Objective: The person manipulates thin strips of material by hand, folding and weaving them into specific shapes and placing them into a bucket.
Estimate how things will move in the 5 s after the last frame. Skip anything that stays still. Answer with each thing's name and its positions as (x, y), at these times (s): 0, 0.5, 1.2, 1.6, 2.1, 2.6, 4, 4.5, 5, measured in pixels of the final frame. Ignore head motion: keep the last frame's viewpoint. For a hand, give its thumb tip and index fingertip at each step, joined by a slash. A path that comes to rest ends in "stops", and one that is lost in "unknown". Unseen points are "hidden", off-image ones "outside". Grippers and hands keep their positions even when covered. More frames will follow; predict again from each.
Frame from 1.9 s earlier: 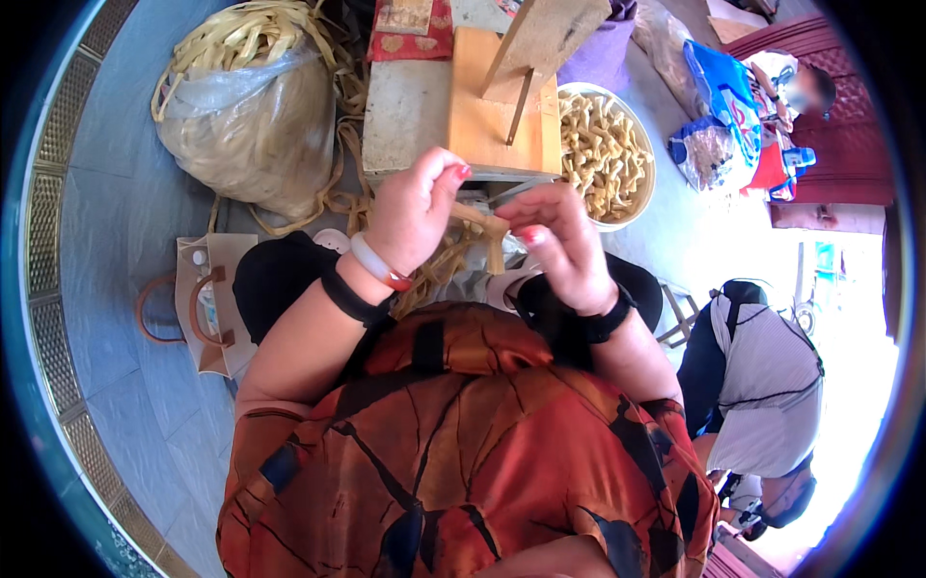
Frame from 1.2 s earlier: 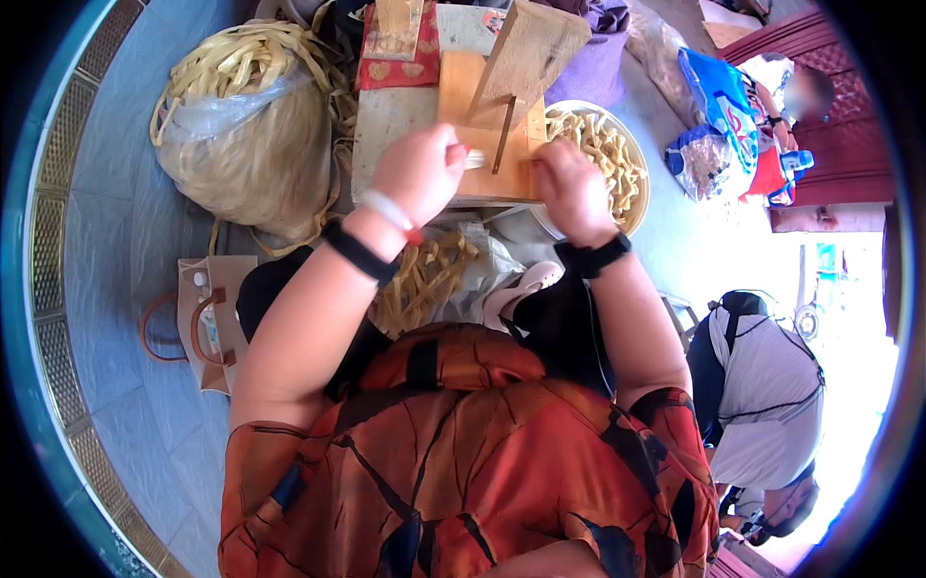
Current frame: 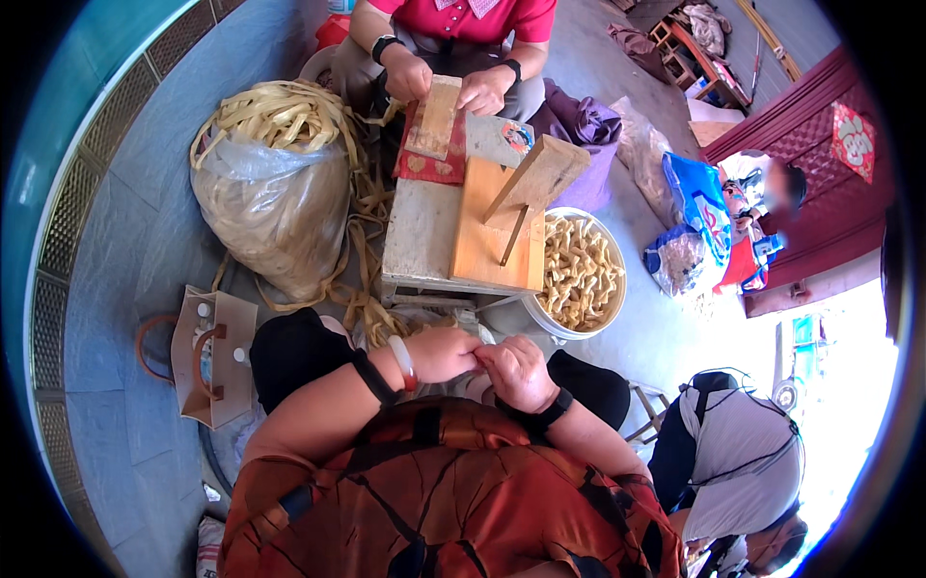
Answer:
long flat tan strip: (479, 351) (499, 342) (492, 324) (494, 321) (469, 341) (509, 256) (489, 344) (480, 333) (487, 322)
left hand: (475, 362)/(484, 355) (490, 347)/(498, 330) (493, 336)/(496, 331) (486, 323)/(491, 322) (478, 306)/(478, 304) (491, 245)/(485, 253) (481, 353)/(493, 335) (476, 340)/(479, 330) (477, 327)/(484, 320)
right hand: (488, 356)/(485, 350) (506, 337)/(500, 325) (501, 343)/(504, 332) (493, 341)/(497, 348) (480, 357)/(486, 348) (534, 267)/(533, 261) (501, 328)/(496, 327) (494, 335)/(498, 317) (493, 335)/(490, 338)

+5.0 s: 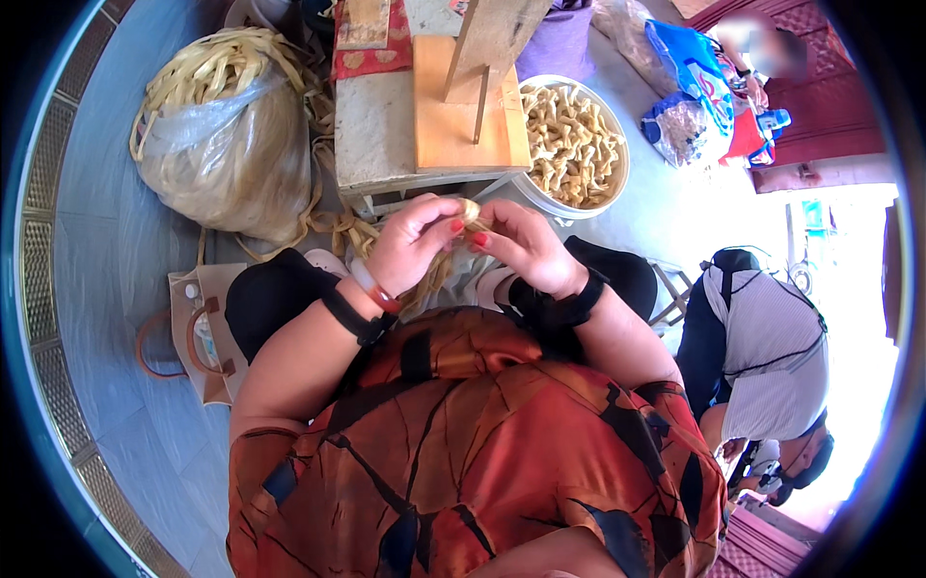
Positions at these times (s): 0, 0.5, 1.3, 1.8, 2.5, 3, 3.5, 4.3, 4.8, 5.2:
long flat tan strip: (470, 215) (468, 249) (448, 139) (471, 205) (488, 239) (482, 226) (470, 213) (465, 243) (474, 125) (481, 221)
left hand: (459, 224)/(466, 215) (452, 205)/(453, 195) (439, 140)/(425, 146) (450, 215)/(453, 222) (482, 249)/(486, 224) (475, 234)/(477, 214) (463, 220)/(473, 211) (466, 210)/(467, 199) (447, 124)/(436, 133) (474, 204)/(469, 219)
right hand: (480, 230)/(477, 234) (479, 251)/(485, 238) (543, 142)/(541, 126) (523, 230)/(510, 213) (497, 210)/(491, 214) (489, 231)/(483, 208) (486, 234)/(486, 221) (479, 260)/(484, 252) (509, 139)/(510, 134) (509, 228)/(500, 197)

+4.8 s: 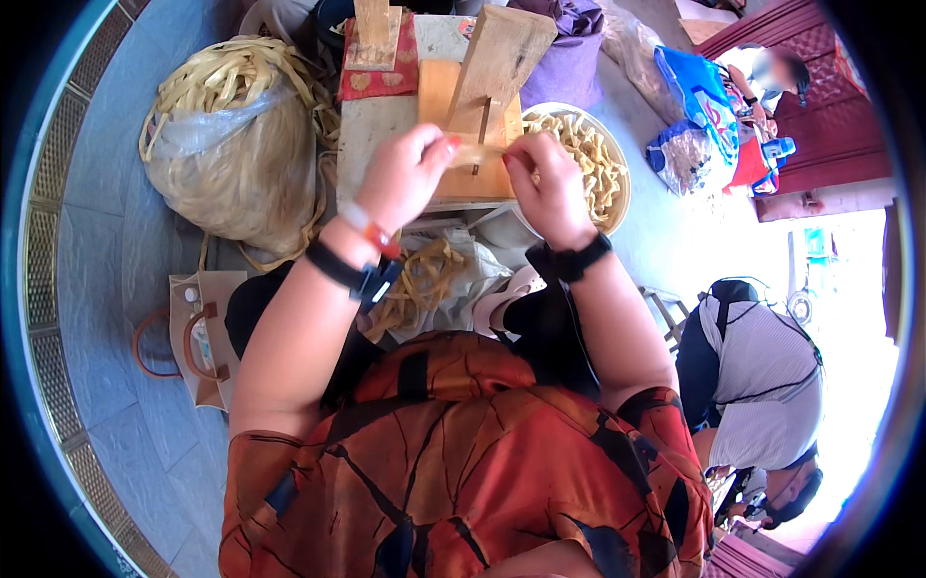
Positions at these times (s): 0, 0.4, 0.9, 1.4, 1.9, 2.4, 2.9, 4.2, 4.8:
long flat tan strip: (476, 153) (477, 249) (477, 253) (481, 272) (474, 256) (475, 250) (451, 265) (453, 220) (481, 273)
left hand: (449, 151)/(439, 158) (471, 232)/(466, 246) (463, 269)/(480, 244) (472, 276)/(482, 252) (466, 262)/(473, 256) (462, 248)/(471, 247) (459, 230)/(457, 230) (442, 233)/(454, 232) (482, 277)/(488, 254)
right hand: (510, 168)/(511, 164) (504, 257)/(497, 227) (475, 303)/(469, 293) (489, 248)/(483, 251) (490, 261)/(492, 247) (480, 268)/(495, 269) (476, 283)/(481, 279) (520, 262)/(508, 242) (493, 247)/(487, 247)

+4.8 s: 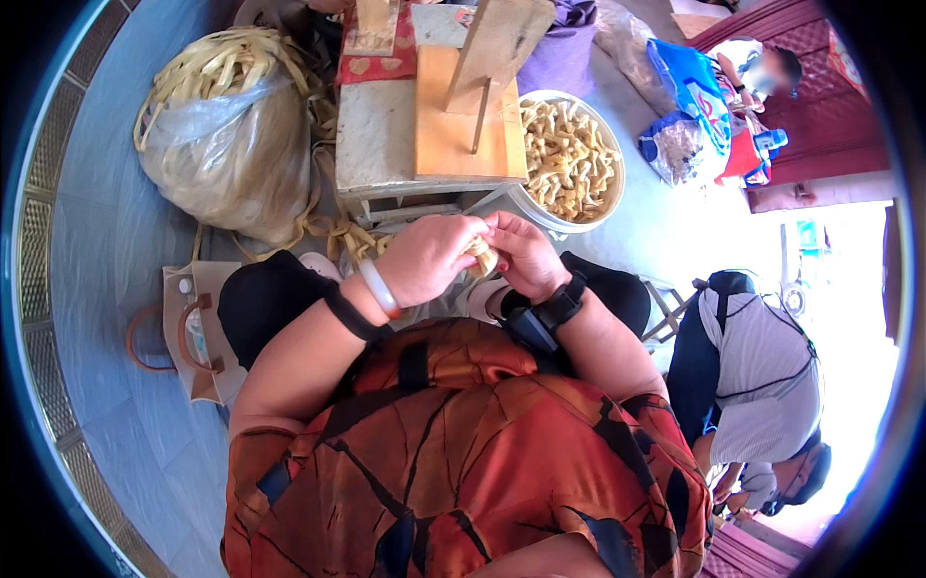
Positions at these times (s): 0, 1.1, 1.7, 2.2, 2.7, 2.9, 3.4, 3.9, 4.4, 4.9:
long flat tan strip: (480, 254) (474, 229) (461, 245) (467, 133) (479, 259) (476, 217) (472, 301) (484, 258) (473, 230) (463, 243)
left hand: (481, 259)/(487, 234) (465, 226)/(470, 227) (456, 205)/(444, 207) (443, 131)/(430, 135) (477, 260)/(478, 260) (436, 235)/(451, 238) (476, 285)/(481, 280) (469, 257)/(476, 243) (466, 236)/(473, 229) (441, 197)/(445, 200)
right hand: (492, 229)/(486, 229) (477, 256)/(495, 262) (491, 261)/(495, 256) (507, 144)/(512, 136) (497, 266)/(490, 247) (526, 231)/(521, 217) (477, 278)/(483, 273) (489, 252)/(482, 237) (479, 247)/(485, 233) (494, 240)/(497, 254)

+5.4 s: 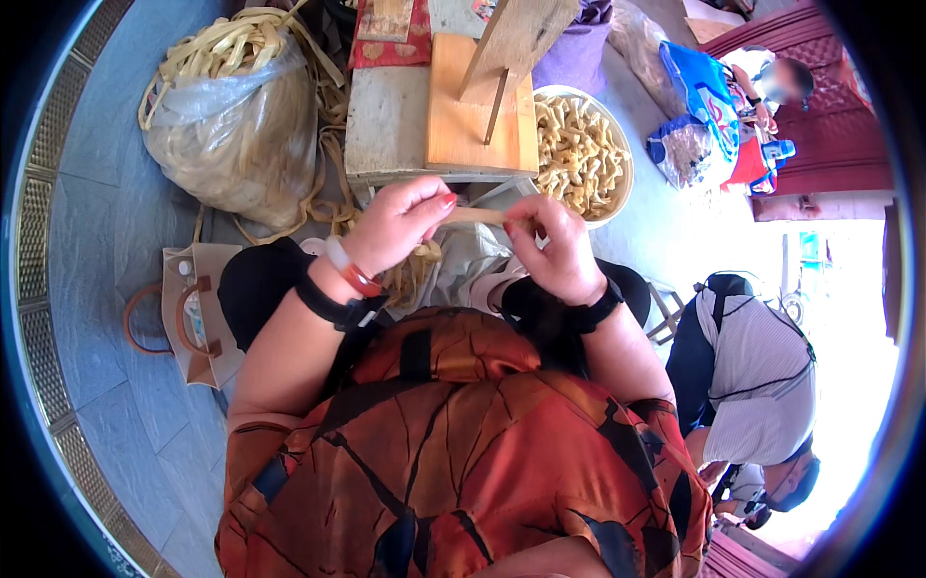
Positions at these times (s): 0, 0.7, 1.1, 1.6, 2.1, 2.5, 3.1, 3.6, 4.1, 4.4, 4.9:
long flat tan strip: (475, 215) (490, 227) (465, 191) (488, 285) (494, 236) (482, 224) (479, 241) (481, 196) (481, 181) (488, 236) (478, 275)
left hand: (450, 196)/(449, 208) (497, 217)/(493, 225) (455, 206)/(472, 189) (479, 275)/(494, 267) (479, 233)/(483, 220) (475, 232)/(478, 220) (464, 201)/(469, 196) (458, 179)/(450, 199) (464, 171)/(449, 180) (482, 227)/(481, 245) (478, 279)/(491, 265)
right hand: (511, 230)/(514, 219) (510, 240)/(499, 217) (495, 276)/(478, 260) (491, 252)/(495, 244) (497, 244)/(493, 216) (490, 243)/(497, 233) (507, 243)/(511, 241) (525, 203)/(526, 196) (579, 157)/(587, 131) (514, 240)/(511, 227) (492, 270)/(490, 266)

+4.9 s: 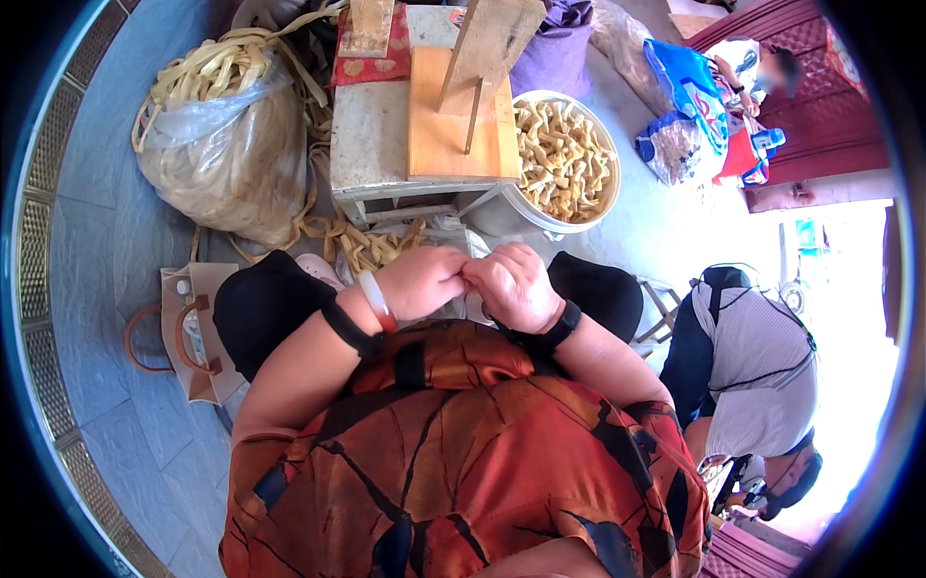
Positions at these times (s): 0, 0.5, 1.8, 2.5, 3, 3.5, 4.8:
long flat tan strip: (464, 280) (472, 249) (460, 207) (467, 248) (357, 226) (476, 256) (464, 232)
left hand: (464, 285)/(477, 270) (460, 250)/(466, 236) (437, 198)/(437, 214) (466, 236)/(463, 252) (447, 259)/(469, 242) (464, 260)/(473, 236) (456, 235)/(460, 235)
right hand: (478, 275)/(475, 271) (478, 256)/(473, 238) (501, 210)/(499, 200) (489, 254)/(474, 238) (472, 266)/(468, 254) (477, 236)/(467, 230) (467, 251)/(477, 250)

